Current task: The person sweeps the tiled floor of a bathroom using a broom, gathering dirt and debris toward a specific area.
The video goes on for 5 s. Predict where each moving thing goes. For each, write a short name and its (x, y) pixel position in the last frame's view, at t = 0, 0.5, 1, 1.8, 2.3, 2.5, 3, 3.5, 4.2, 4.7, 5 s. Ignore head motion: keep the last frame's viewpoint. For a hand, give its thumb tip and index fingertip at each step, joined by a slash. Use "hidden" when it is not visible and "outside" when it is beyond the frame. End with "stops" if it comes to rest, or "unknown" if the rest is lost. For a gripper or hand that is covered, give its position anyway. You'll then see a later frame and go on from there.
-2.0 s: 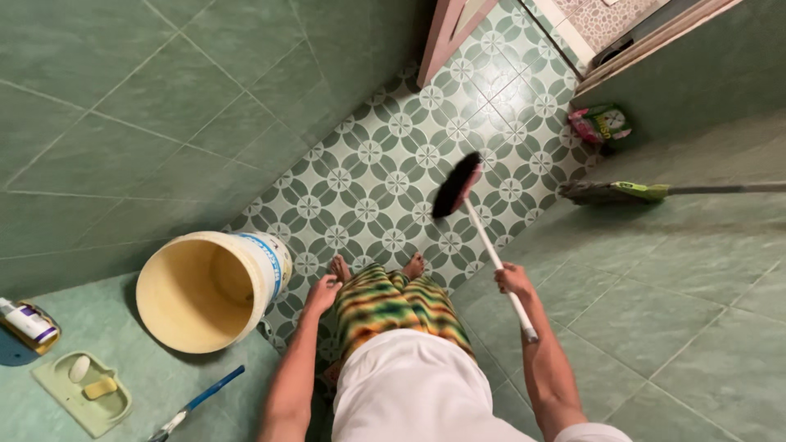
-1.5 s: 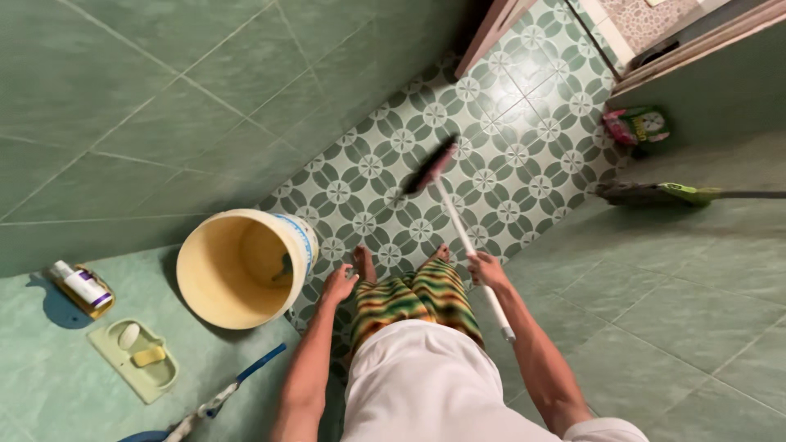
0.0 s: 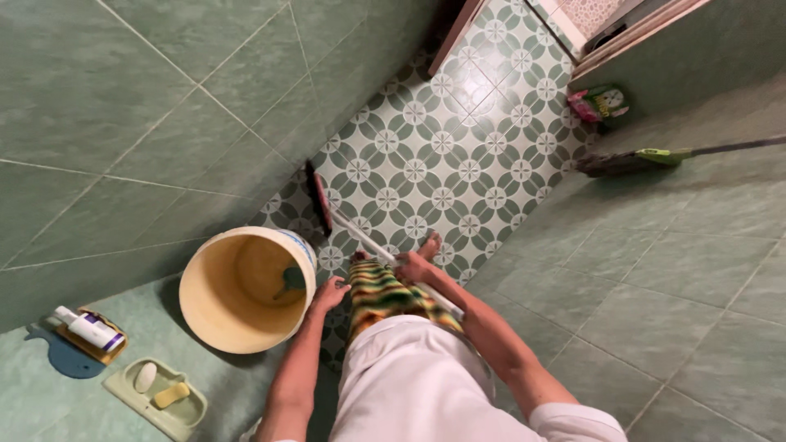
broom with white handle and black bristles: (352, 231) (446, 211) (456, 185) (460, 181) (512, 149) (470, 142) (473, 136) (512, 125) (482, 117) (522, 101) (474, 110)
left hand: (355, 282)/(346, 274) (357, 278)/(347, 271) (369, 267)/(358, 263) (395, 252)/(380, 245) (414, 227)/(400, 222) (415, 225)/(402, 219) (393, 190)/(381, 186) (384, 155)/(375, 150) (396, 140)/(386, 134) (420, 140)/(412, 135) (449, 133)/(440, 128)
right hand: (399, 267)/(396, 260) (473, 247)/(469, 245) (479, 232)/(476, 221) (496, 221)/(489, 219) (527, 195)/(525, 187) (495, 186)/(487, 183) (496, 173)/(491, 174) (501, 165)/(501, 163) (496, 156)/(489, 155) (528, 149)/(524, 146) (497, 155)/(492, 152)

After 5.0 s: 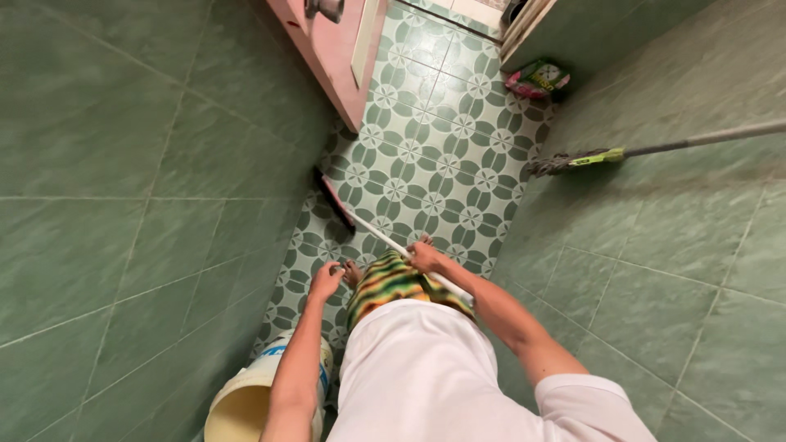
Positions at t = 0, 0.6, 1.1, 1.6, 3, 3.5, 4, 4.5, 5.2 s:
broom with white handle and black bristles: (366, 226) (470, 185) (414, 207) (485, 195) (431, 160) (432, 176) (430, 143) (422, 151) (431, 117)
left hand: (348, 266)/(341, 258) (359, 266)/(350, 258) (376, 257)/(368, 250) (373, 264)/(365, 258) (341, 225)/(334, 218) (334, 210)/(328, 203) (325, 202)/(320, 198) (341, 192)/(335, 185) (358, 185)/(351, 180)
right hand: (405, 263)/(402, 255) (487, 231)/(487, 224) (451, 249)/(446, 242) (501, 234)/(496, 230) (445, 212)/(443, 207) (446, 216)/(444, 217) (432, 196)/(434, 189) (438, 192)/(434, 193) (445, 166)/(439, 161)

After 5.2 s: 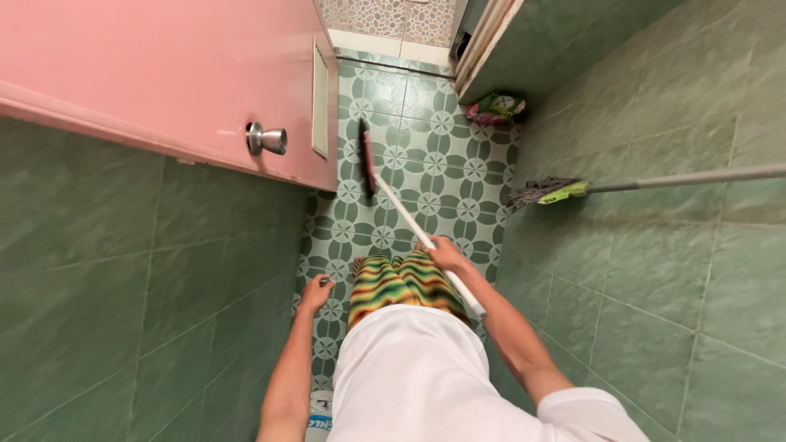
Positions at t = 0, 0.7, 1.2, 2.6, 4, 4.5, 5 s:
broom with white handle and black bristles: (394, 200) (460, 192) (403, 200) (406, 180) (403, 169) (428, 153) (397, 147)
left hand: (339, 277)/(332, 270) (354, 264)/(345, 257) (362, 258)/(351, 251) (362, 262)/(351, 255) (358, 236)/(349, 230) (359, 227)/(349, 222) (344, 210)/(338, 205)
right hand: (417, 245)/(411, 240) (473, 235)/(471, 228) (426, 230)/(423, 226) (423, 207)/(426, 211) (419, 204)/(414, 198) (442, 201)/(441, 188) (414, 179)/(411, 179)

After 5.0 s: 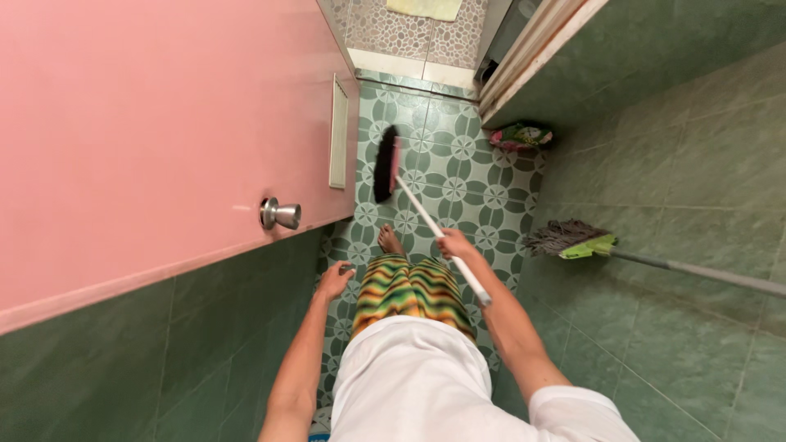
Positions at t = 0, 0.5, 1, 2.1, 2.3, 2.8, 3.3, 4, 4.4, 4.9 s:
broom with white handle and black bristles: (414, 200) (428, 183) (410, 174) (446, 155) (451, 146) (408, 114) (455, 141) (411, 156) (433, 176) (411, 160)
left hand: (358, 267)/(353, 259) (353, 256)/(346, 248) (349, 249)/(345, 242) (378, 219)/(370, 213) (385, 208)/(376, 201) (391, 211)/(383, 207) (380, 207)/(373, 202) (368, 224)/(364, 214) (362, 237)/(360, 226) (351, 243)/(348, 232)
right hand: (430, 235)/(427, 233) (432, 235)/(436, 219) (424, 212)/(422, 204) (466, 193)/(463, 185) (472, 192)/(468, 179) (431, 149)/(426, 141) (473, 179)/(468, 170) (428, 192)/(426, 184) (435, 224)/(435, 214) (420, 198)/(416, 193)

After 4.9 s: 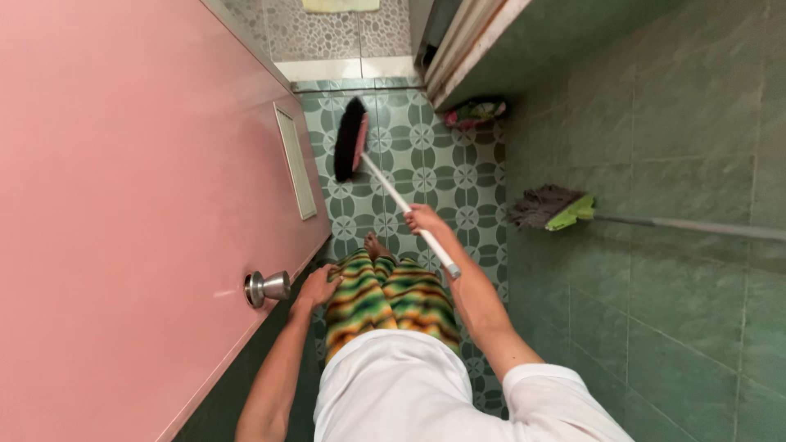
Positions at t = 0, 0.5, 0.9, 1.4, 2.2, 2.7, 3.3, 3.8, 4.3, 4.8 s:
broom with white handle and black bristles: (381, 177) (439, 210) (390, 230) (473, 243) (445, 270) (432, 287) (471, 273) (398, 330) (455, 306) (391, 351)
left hand: (343, 277)/(336, 266) (362, 278)/(356, 266) (375, 281)/(371, 268) (374, 306)/(365, 293) (374, 372)/(363, 357) (390, 365)/(380, 350) (395, 373)/(386, 357) (389, 383)/(380, 368) (372, 400)/(364, 384) (377, 407)/(373, 393)
right hand: (401, 213)/(395, 208) (449, 262)/(451, 245) (413, 269)/(407, 259) (476, 286)/(475, 273) (460, 301)/(455, 296) (448, 334)/(442, 318) (477, 306)/(474, 296) (431, 363)/(423, 356) (465, 340)/(459, 331) (424, 390)/(412, 378)

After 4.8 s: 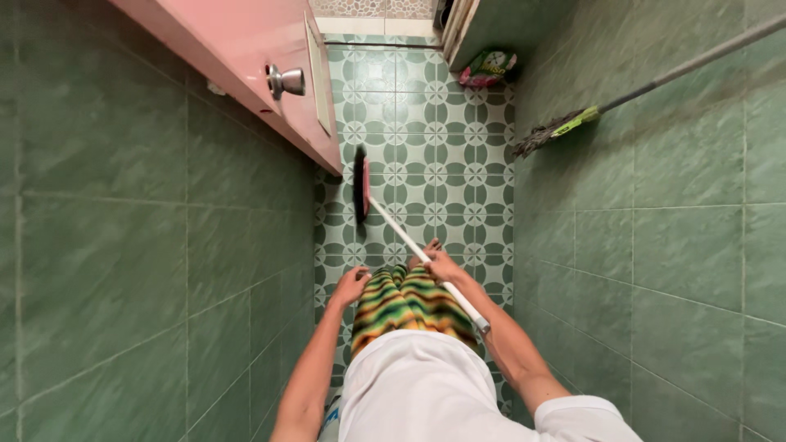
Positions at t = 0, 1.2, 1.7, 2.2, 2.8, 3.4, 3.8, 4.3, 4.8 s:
broom with white handle and black bristles: (392, 221) (417, 256) (451, 237) (428, 273) (467, 248) (448, 277) (492, 243) (393, 320) (449, 266)
left hand: (374, 271)/(371, 263) (356, 330)/(349, 320) (392, 337)/(384, 328) (409, 344)/(399, 334) (411, 344)/(401, 337) (417, 347)/(407, 340) (406, 357)/(396, 349) (394, 368)/(389, 358) (405, 363)/(395, 356)
right hand: (422, 262)/(411, 253) (437, 284)/(432, 281) (464, 275)/(461, 265) (455, 298)/(449, 292) (487, 287)/(482, 276) (479, 305)/(471, 299) (506, 281)/(503, 268) (430, 344)/(419, 334) (484, 297)/(475, 289)

